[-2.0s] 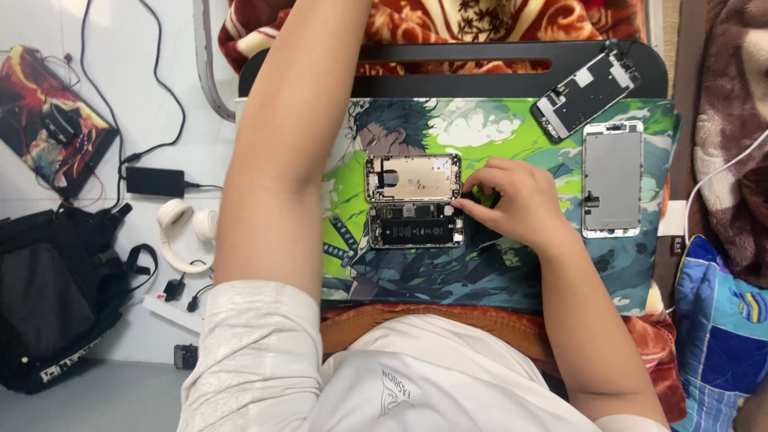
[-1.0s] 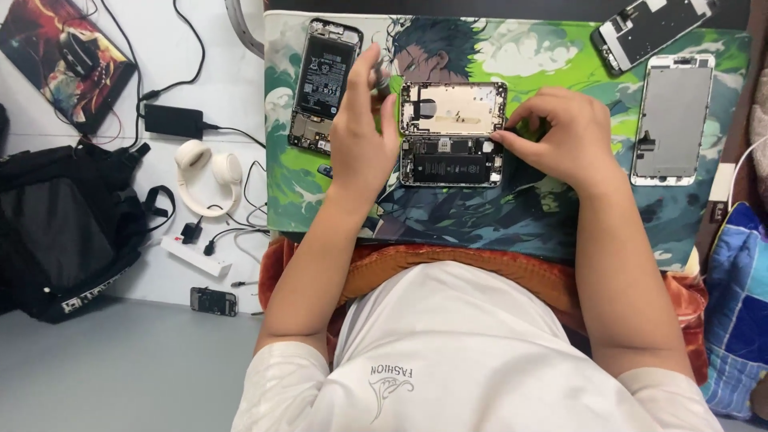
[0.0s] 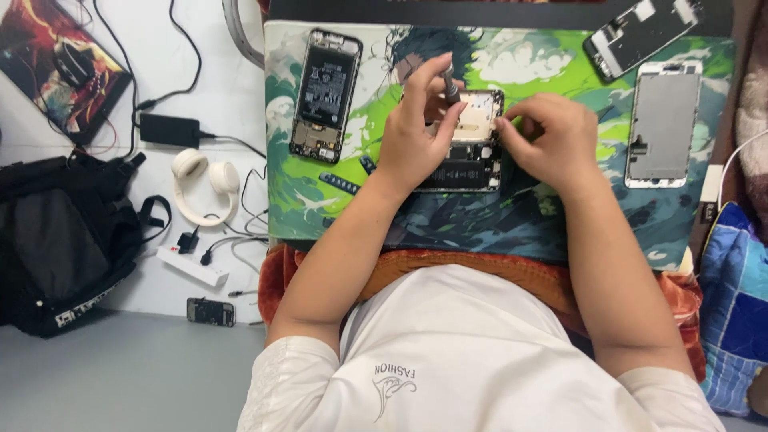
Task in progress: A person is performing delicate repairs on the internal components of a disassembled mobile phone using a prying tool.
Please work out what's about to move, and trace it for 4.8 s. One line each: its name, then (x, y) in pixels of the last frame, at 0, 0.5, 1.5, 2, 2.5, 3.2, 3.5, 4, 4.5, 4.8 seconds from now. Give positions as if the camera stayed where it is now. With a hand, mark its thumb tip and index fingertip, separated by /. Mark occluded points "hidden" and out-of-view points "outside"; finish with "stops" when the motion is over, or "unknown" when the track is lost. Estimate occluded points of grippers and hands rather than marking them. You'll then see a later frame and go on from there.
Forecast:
small gray precision screwdriver: (451, 91) (452, 92) (439, 82) (447, 88) (450, 89) (459, 93) (454, 89) (459, 90) (465, 96) (469, 100)
left hand: (463, 107)/(449, 63) (465, 107)/(448, 64) (457, 99)/(427, 57) (461, 104)/(440, 62) (464, 107)/(444, 63) (472, 111)/(453, 70) (468, 106)/(449, 65) (471, 108)/(453, 66) (476, 115)/(461, 71) (479, 119)/(468, 77)
right hand: (500, 118)/(507, 126) (474, 127)/(479, 126) (481, 111)/(480, 106) (506, 103)/(503, 105) (497, 110)/(496, 111) (474, 121)/(477, 122) (480, 118)/(480, 117) (490, 112)/(487, 112) (478, 123)/(480, 124) (479, 125)/(478, 123)

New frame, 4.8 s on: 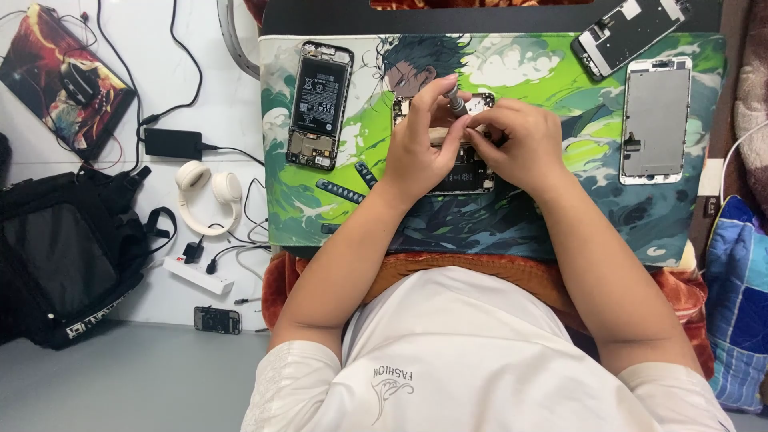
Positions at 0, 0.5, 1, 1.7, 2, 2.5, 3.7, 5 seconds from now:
small gray precision screwdriver: (457, 106) (462, 109) (463, 110) (461, 108) (455, 105) (457, 105) (418, 115) (467, 137)
left hand: (468, 123)/(454, 84) (471, 120)/(459, 81) (466, 125)/(462, 81) (464, 121)/(456, 78) (461, 119)/(447, 76) (464, 120)/(449, 77) (432, 128)/(404, 97) (477, 149)/(468, 118)
right hand: (470, 129)/(469, 127) (473, 134)/(472, 131) (474, 136)/(473, 133) (472, 133)/(470, 128) (471, 138)/(471, 128) (471, 139)/(472, 134) (482, 148)/(499, 144) (486, 147)/(495, 145)

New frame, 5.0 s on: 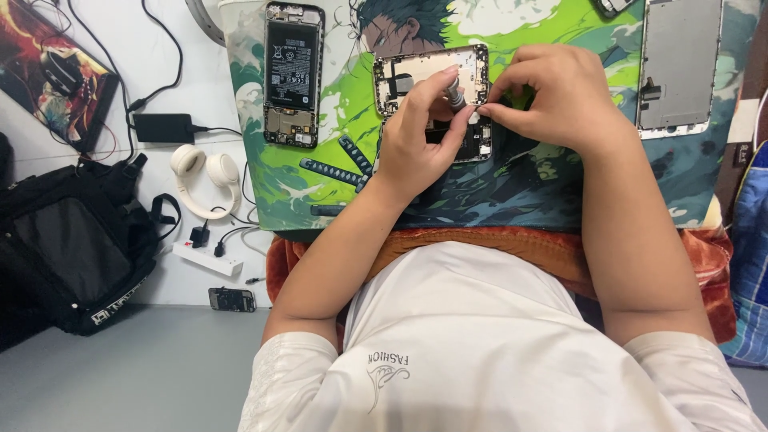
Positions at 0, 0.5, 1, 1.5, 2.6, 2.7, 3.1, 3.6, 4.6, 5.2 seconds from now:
small gray precision screwdriver: (456, 98) (457, 98) (458, 99) (463, 114) hidden hidden hidden hidden (474, 104) (382, 52)
left hand: (469, 111)/(454, 76) (470, 110)/(455, 77) (471, 113)/(457, 80) (478, 119)/(472, 95) (493, 125)/(497, 126) (493, 125)/(492, 127) (492, 125)/(489, 127) (492, 125)/(488, 128) (477, 116)/(485, 92) (398, 66)/(353, 26)
right hand: (483, 107)/(493, 104) (483, 107)/(494, 103) (483, 107)/(495, 103) (483, 107)/(493, 102) (488, 103)/(496, 101) (489, 105)/(494, 102) (486, 110)/(494, 103) (484, 111)/(493, 103) (485, 110)/(493, 102) (466, 120)/(497, 106)

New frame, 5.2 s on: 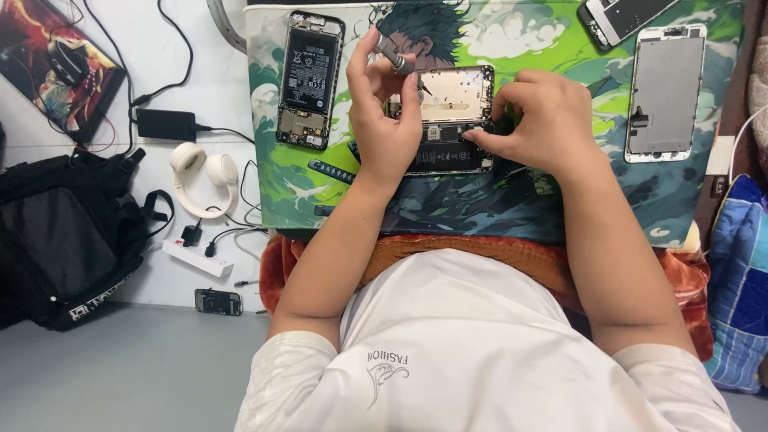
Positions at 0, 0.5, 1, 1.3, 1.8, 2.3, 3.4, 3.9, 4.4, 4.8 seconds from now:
small gray precision screwdriver: (401, 64) (435, 74) (434, 74) (450, 87) (453, 89) (455, 90) (450, 87) (451, 87) (441, 86) (441, 88)
left hand: (414, 77)/(377, 37) (445, 93)/(424, 50) (446, 94)/(424, 52) (462, 105)/(440, 64) (462, 103)/(438, 60) (464, 104)/(441, 63) (460, 101)/(433, 60) (462, 102)/(435, 59) (453, 100)/(421, 57) (451, 103)/(421, 60)
right hand: (470, 134)/(500, 123) (472, 128)/(503, 124) (474, 111)/(485, 106) (469, 109)/(469, 106) (471, 114)/(471, 110) (473, 113)/(470, 108) (474, 112)/(472, 106) (475, 113)/(472, 108) (484, 106)/(484, 92) (498, 101)/(503, 101)

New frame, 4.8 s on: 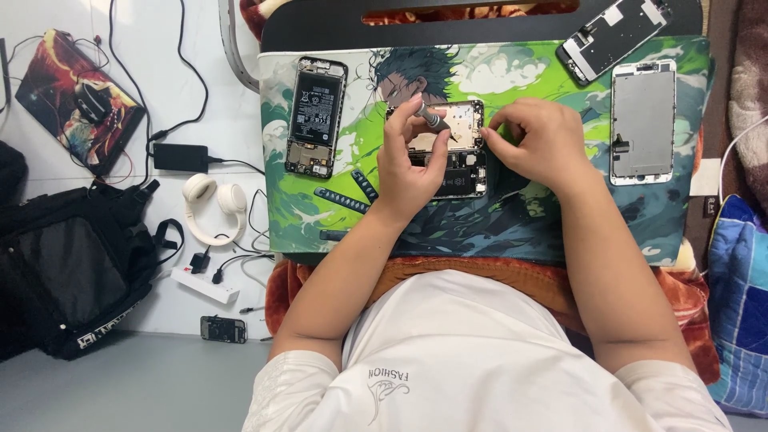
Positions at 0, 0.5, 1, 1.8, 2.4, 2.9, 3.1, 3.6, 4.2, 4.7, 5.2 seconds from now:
small gray precision screwdriver: (434, 121) (435, 122) (435, 124) (435, 124) (431, 121) (473, 153) (476, 151) (480, 155) hidden hidden hidden
left hand: (444, 134)/(415, 98) (443, 136)/(414, 100) (445, 137)/(416, 101) (444, 136)/(415, 102) (439, 131)/(404, 95) (482, 170)/(472, 137) (485, 168)/(478, 135) (487, 170)/(486, 138) (499, 172)/(501, 172) (503, 177)/(497, 179) (501, 174)/(492, 179)
right hand: (487, 132)/(493, 132) (485, 144)/(493, 141) (483, 144)/(491, 141) (481, 148)/(490, 143) (474, 149)/(491, 146) (482, 148)/(493, 146) (487, 146)/(492, 145) (493, 146)/(495, 145) (480, 145)/(495, 146) stops

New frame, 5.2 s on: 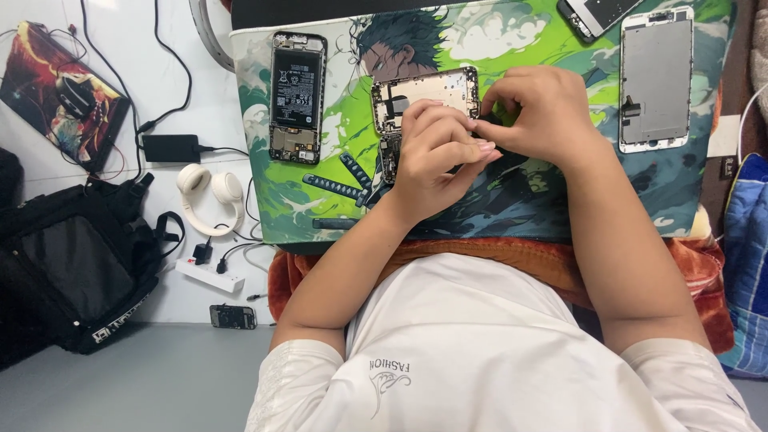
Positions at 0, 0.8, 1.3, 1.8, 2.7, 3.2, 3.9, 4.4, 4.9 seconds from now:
small gray precision screwdriver: hidden hidden (439, 106) (403, 79) (411, 84) (412, 83) (411, 83) (413, 82) (418, 85)
left hand: (496, 150)/(487, 156) (493, 152)/(486, 160) (445, 119)/(430, 89) (417, 94)/(388, 59) (428, 97)/(389, 62) (428, 98)/(391, 62) (429, 98)/(392, 62) (429, 97)/(392, 62) (434, 100)/(399, 62)
right hand: (471, 119)/(489, 118) (472, 119)/(489, 119) (473, 123)/(488, 117) (472, 118)/(487, 117) (443, 111)/(452, 107) (445, 106)/(450, 110) (444, 108)/(449, 105) (448, 108)/(449, 101) (450, 107)/(451, 112)

